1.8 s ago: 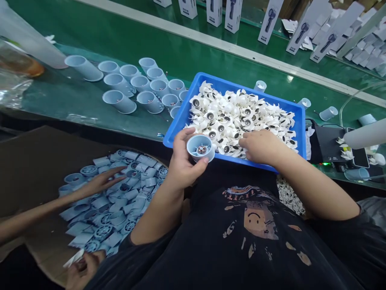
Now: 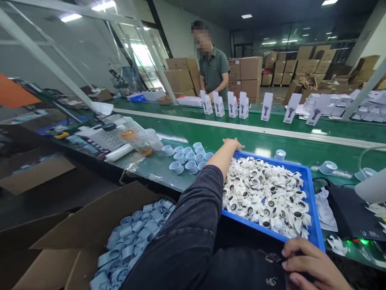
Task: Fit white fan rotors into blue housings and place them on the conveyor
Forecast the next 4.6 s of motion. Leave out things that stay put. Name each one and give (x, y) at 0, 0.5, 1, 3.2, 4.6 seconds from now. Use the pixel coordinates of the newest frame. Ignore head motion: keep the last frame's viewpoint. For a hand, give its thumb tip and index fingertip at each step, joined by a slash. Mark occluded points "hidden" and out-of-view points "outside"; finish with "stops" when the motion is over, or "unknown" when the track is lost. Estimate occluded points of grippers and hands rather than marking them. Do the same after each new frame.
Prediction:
light blue fan housing: (176, 168) (176, 168) (175, 171) (207, 186) (243, 230)
white cylindrical dispenser tool: (373, 188) (373, 188) (383, 227) (342, 221) (342, 221)
left hand: (249, 138)/(246, 133) (178, 165)/(171, 159) (182, 171)/(173, 157) (211, 187)/(207, 176) (250, 238)/(253, 214)

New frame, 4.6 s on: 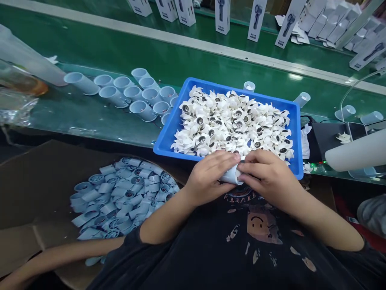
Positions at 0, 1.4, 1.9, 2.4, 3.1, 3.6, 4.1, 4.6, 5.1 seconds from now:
light blue fan housing: (232, 173) hidden (227, 81) stops
light blue fan housing: (142, 110) (142, 110) (136, 109) (238, 158) (270, 179) (260, 166) (182, 128) (174, 126) (227, 162)
white cylindrical dispenser tool: (358, 151) (358, 151) (358, 151) (373, 136) (366, 128) (354, 134) (351, 145) stops
left hand: (240, 179)/(245, 157) (221, 57)/(215, 46) (147, 115)/(139, 108) (238, 170)/(242, 143) (291, 191)/(282, 171) (270, 181)/(269, 149) (200, 134)/(185, 116) (195, 133)/(177, 112) (236, 177)/(237, 145)

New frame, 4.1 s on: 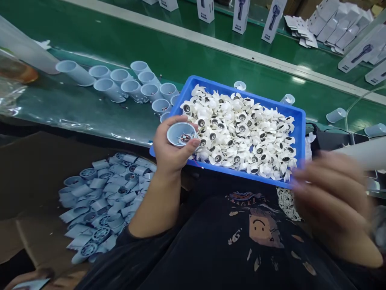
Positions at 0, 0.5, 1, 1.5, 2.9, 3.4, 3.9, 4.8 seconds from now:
light blue fan housing: (182, 135) (175, 132) (228, 171) (233, 183) (219, 81) stops
light blue fan housing: (161, 106) (161, 106) (161, 106) (161, 106) hidden (152, 124) (119, 150) (288, 207)
white cylindrical dispenser tool: (365, 155) (365, 155) (365, 155) (365, 155) (365, 155) (365, 155) outside hidden
left hand: (201, 141)/(186, 119) (196, 139)/(178, 115) (237, 188)/(241, 155) (241, 185)/(248, 166) (165, 116)/(168, 109) (156, 118)/(154, 118) (139, 162)/(108, 127) (301, 218)/(287, 194)

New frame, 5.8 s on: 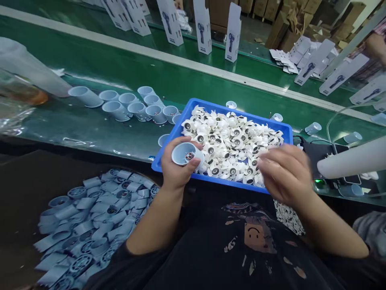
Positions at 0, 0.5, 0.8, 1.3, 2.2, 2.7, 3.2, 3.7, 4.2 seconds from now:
light blue fan housing: (187, 155) (196, 152) (188, 158) (210, 187) (231, 179) (239, 192) (234, 194) (241, 199) (241, 200)
white fan rotor: hidden hidden hidden (220, 172) (236, 178) hidden hidden hidden hidden
left hand: (198, 160)/(187, 140) (209, 157)/(198, 141) (194, 166)/(185, 141) (223, 193)/(221, 170) (234, 182)/(235, 165) (247, 195)/(251, 174) (246, 208)/(249, 175) (254, 207)/(258, 181) (254, 213)/(257, 180)
right hand: (260, 162)/(249, 156) (216, 132)/(217, 124) (219, 132)/(219, 126) (219, 185)/(213, 183) (233, 181)/(232, 172) (246, 187)/(244, 188) (251, 196)/(241, 194) (253, 196)/(247, 200) (253, 201)/(247, 197)

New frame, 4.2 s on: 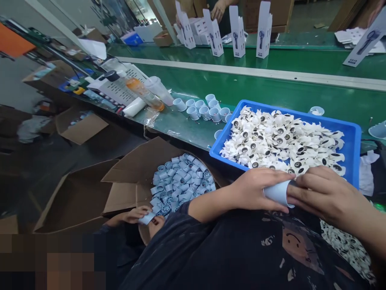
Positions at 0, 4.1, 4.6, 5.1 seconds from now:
light blue fan housing: (279, 193) (280, 106) stops
light blue fan housing: hidden (204, 128) (203, 130) (245, 158)
left hand: (292, 210)/(299, 178) (195, 96)/(198, 94) (204, 135)/(199, 127) (243, 169)/(252, 143)

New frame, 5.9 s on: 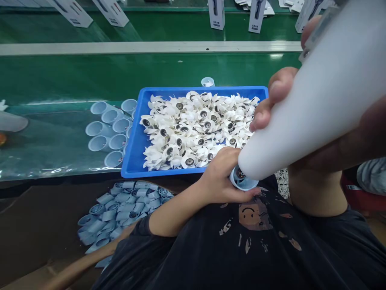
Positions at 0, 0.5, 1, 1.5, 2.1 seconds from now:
light blue fan housing: (244, 177) (241, 170) (172, 184) (176, 185) (180, 181)
white cylindrical dispenser tool: (317, 101) (310, 104) (302, 110) stops
left hand: (262, 190)/(256, 168) (253, 187)/(250, 155) (187, 199)/(168, 167) (186, 199)/(173, 172) (194, 194)/(171, 169)

